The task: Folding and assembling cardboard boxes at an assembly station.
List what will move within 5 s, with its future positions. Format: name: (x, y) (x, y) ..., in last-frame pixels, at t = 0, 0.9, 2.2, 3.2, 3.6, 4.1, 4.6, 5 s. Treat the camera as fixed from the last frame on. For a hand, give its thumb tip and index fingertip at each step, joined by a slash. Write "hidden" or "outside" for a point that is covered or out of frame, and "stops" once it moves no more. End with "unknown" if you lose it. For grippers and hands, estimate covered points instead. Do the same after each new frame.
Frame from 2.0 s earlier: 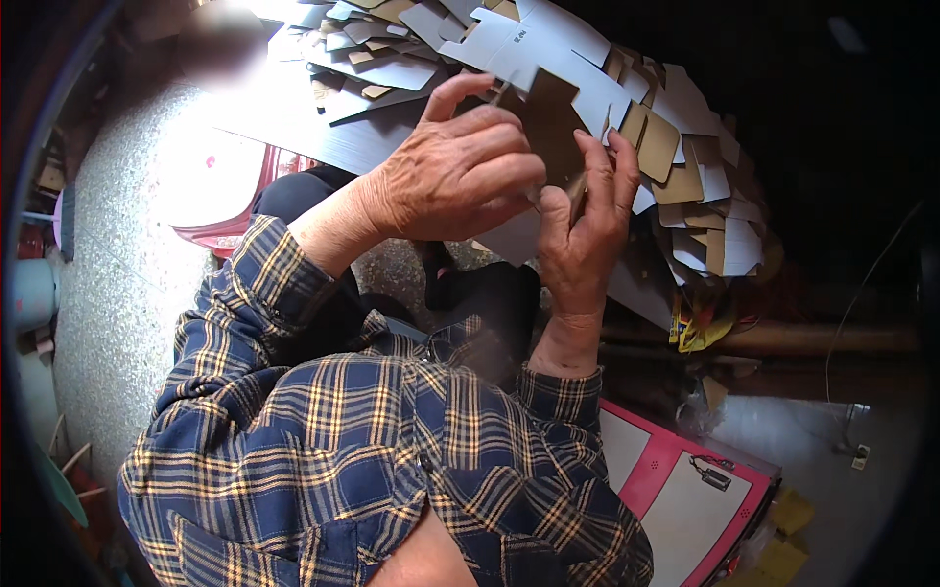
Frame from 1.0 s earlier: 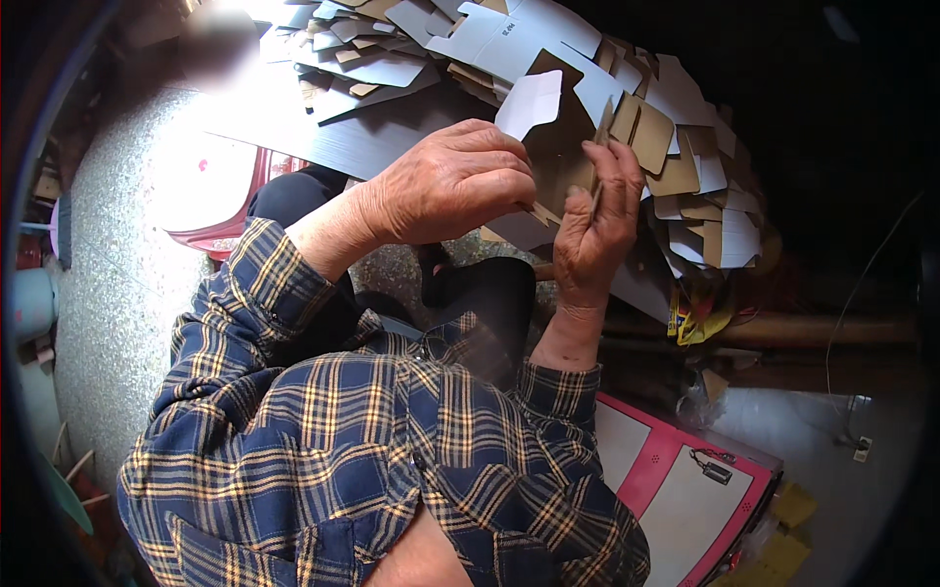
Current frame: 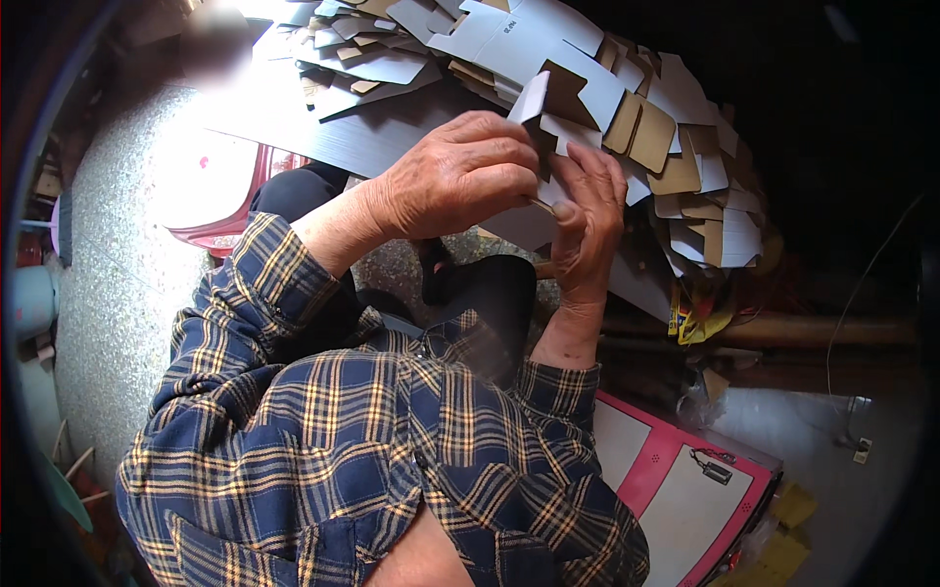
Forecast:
white cardboard box: (552, 151) (540, 178) (539, 191) (520, 191) (493, 186) (497, 184) stops
left hand: (518, 203)/(528, 184) (509, 128)/(523, 132) (543, 168)/(534, 155) (500, 154)/(534, 115) (479, 153)/(517, 104) (489, 148)/(503, 105) (496, 171)/(510, 109) (498, 168)/(505, 110)
right hand: (552, 199)/(556, 161) (537, 209)/(551, 207) (521, 216)/(533, 202) (502, 266)/(568, 172) (487, 260)/(547, 148) (479, 247)/(556, 141) (478, 239)/(561, 148) (474, 240)/(557, 153)

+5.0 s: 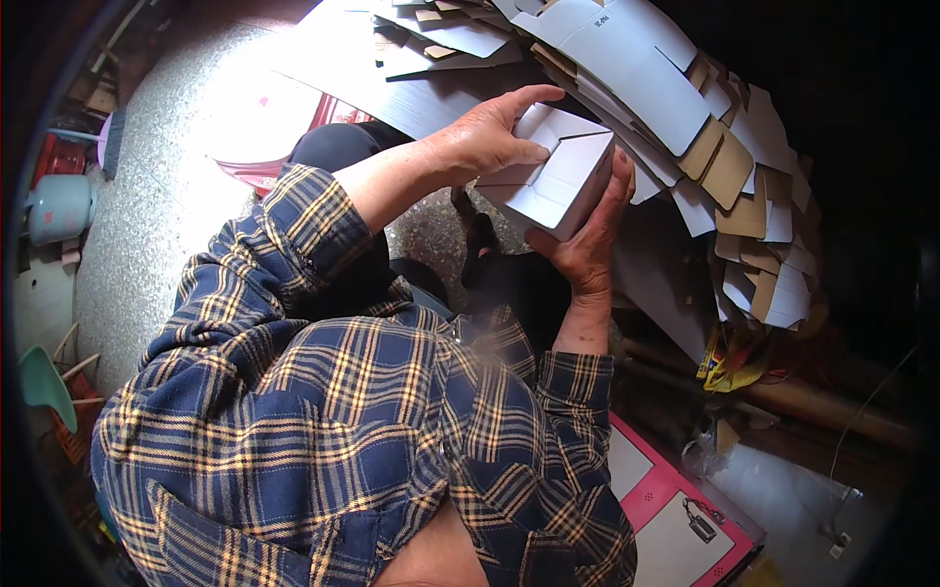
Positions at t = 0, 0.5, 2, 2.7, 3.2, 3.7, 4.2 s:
white cardboard box: (552, 172) (565, 173) (577, 166) (571, 84) (591, 123) (565, 167) (586, 154)
left hand: (552, 158)/(567, 97) (567, 126)/(567, 86) (549, 135)/(589, 72) (560, 106)/(495, 31) (580, 136)/(527, 52) (547, 124)/(570, 83) (537, 141)/(564, 80)
right hand: (515, 231)/(618, 153) (519, 233)/(631, 156) (665, 218)/(617, 168) (480, 171)/(636, 139) (615, 175)/(655, 151) (614, 176)/(613, 162) (649, 143)/(639, 141)

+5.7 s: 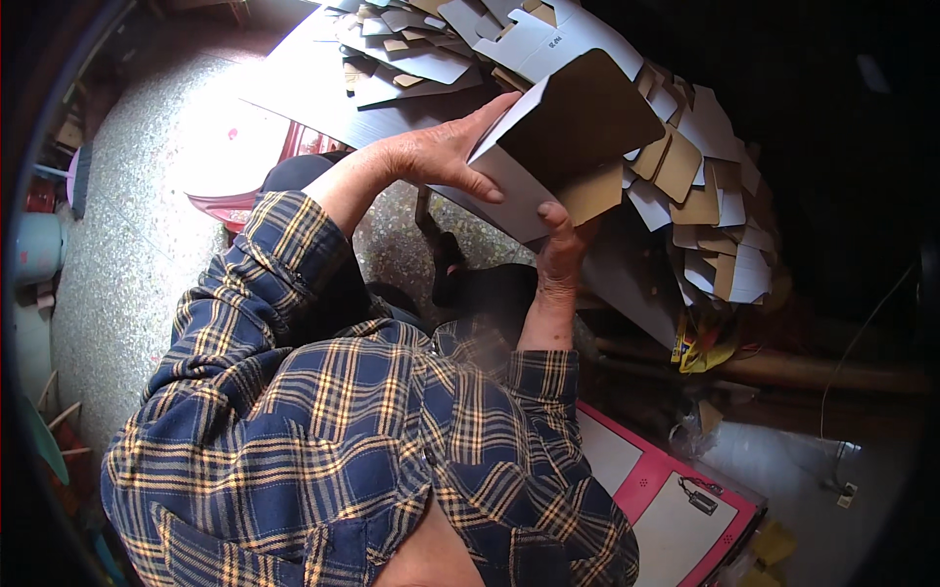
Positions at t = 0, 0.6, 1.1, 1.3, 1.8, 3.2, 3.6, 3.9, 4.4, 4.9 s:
white cardboard box: (555, 150) (553, 128) (547, 127) (542, 130) (513, 146) (522, 145) (540, 140) (557, 131) (567, 134) (530, 128)
left hand: (504, 211)/(524, 97) (508, 166)/(515, 77) (514, 161)/(513, 69) (516, 127)/(519, 78) (476, 125)/(498, 99) (462, 189)/(500, 106) (466, 83)/(513, 73) (507, 133)/(527, 67) (487, 82)/(511, 53) (484, 165)/(502, 57)
right hand: (547, 203)/(581, 167) (535, 222)/(588, 157) (516, 221)/(587, 156) (496, 216)/(578, 157) (473, 221)/(536, 169) (494, 220)/(530, 175) (581, 190)/(566, 162) (603, 179)/(579, 150) (571, 184)/(593, 152) (487, 206)/(575, 152)

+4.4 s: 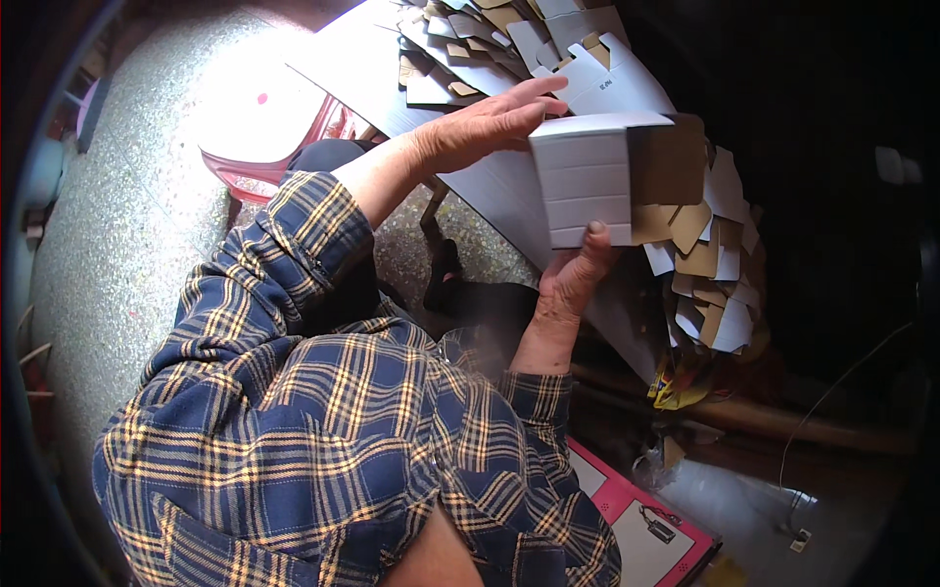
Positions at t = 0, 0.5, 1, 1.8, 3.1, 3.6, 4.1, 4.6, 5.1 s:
white cardboard box: (602, 176) (566, 161) (529, 169) (536, 167) hidden hidden hidden hidden hidden
white cardboard box: (617, 85) (617, 85) (617, 85) (617, 85) (617, 85) (617, 85) (617, 85) (635, 118) (630, 116)
left hand: (549, 117)/(564, 86) (521, 191)/(554, 87) (530, 159)/(543, 99) (493, 190)/(533, 103) (565, 119)/(555, 92) (552, 77)/(537, 40) (559, 109)/(551, 55) (559, 110)/(564, 57) (564, 97)/(550, 61)
right hand: (596, 223)/(617, 194) (510, 227)/(600, 190) (496, 231)/(553, 196) (496, 235)/(530, 193) (486, 211)/(507, 180) (498, 221)/(510, 194) (484, 220)/(499, 195) (483, 225)/(496, 200) (479, 225)/(493, 202)

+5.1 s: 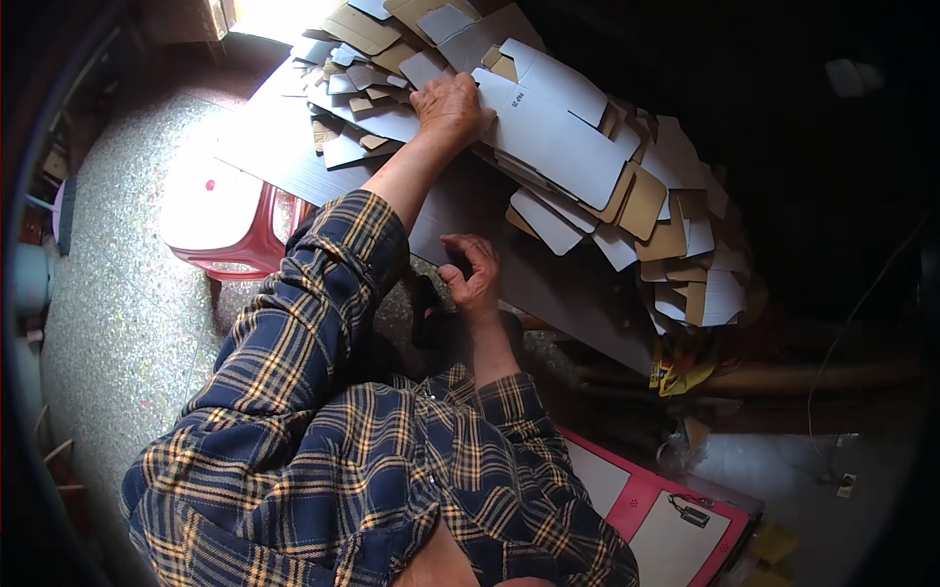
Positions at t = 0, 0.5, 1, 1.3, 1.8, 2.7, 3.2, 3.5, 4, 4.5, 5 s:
white cardboard box: (546, 123) (551, 127) (500, 190) (514, 203) (566, 242) (562, 266) (552, 230) (543, 218) (541, 217) (530, 210) (531, 206)
left hand: (491, 116)/(469, 85) (489, 98)/(483, 83) (449, 125)/(449, 114) (476, 183)/(482, 171) (520, 259)/(523, 256) (543, 208)/(565, 184) (512, 159)/(537, 132) (512, 151)/(533, 128) (519, 140)/(540, 124) (508, 129)/(527, 114) (508, 133)/(525, 113)
right hand: (436, 267)/(446, 240) (434, 266)/(443, 239) (443, 265)/(508, 223) (441, 248)/(536, 193) (528, 250)/(564, 242) (565, 276)/(579, 278) (574, 250)/(587, 246) (580, 229)/(624, 203) (577, 211)/(605, 185) (572, 197)/(581, 189) (568, 203)/(574, 188)

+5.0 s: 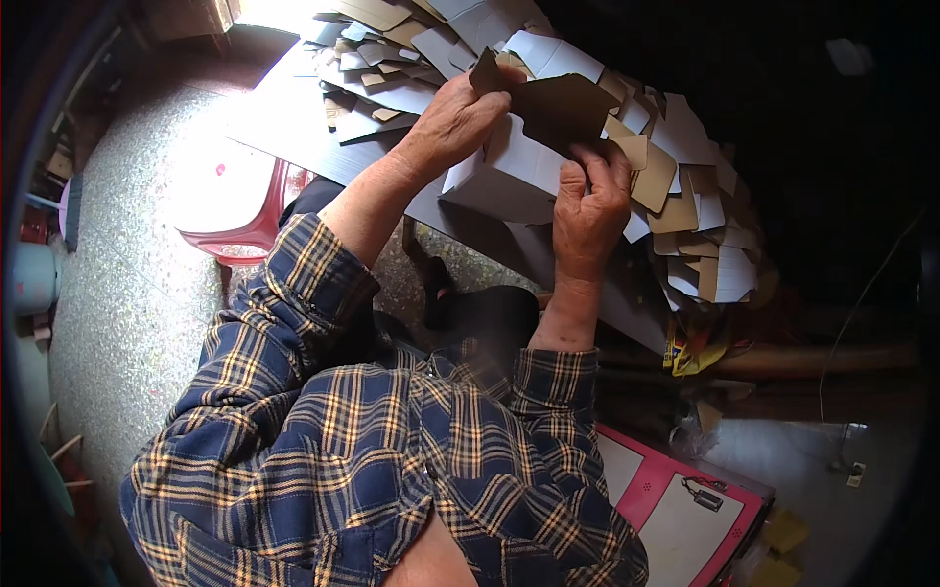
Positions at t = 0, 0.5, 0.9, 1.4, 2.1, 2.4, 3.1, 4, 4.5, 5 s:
white cardboard box: (526, 150) (526, 151) (520, 157) (505, 175) (494, 190) (495, 189) (498, 183) (489, 181) (491, 184) (494, 189)
left hand: (505, 91)/(523, 76) (515, 120)/(546, 92) (501, 127)/(545, 91) (486, 137)/(529, 103) (504, 154)/(519, 121) (498, 159)/(507, 124) (502, 161)/(503, 124) (488, 150)/(498, 100) (489, 161)/(511, 140) (492, 159)/(523, 155)
right hand: (569, 162)/(575, 148) (576, 169)/(588, 139) (563, 169)/(567, 125) (529, 178)/(550, 144) (512, 185)/(518, 167) (512, 187)/(517, 169) (518, 186)/(524, 167) (478, 196)/(503, 169) (488, 200)/(515, 171) (494, 193)/(529, 168)

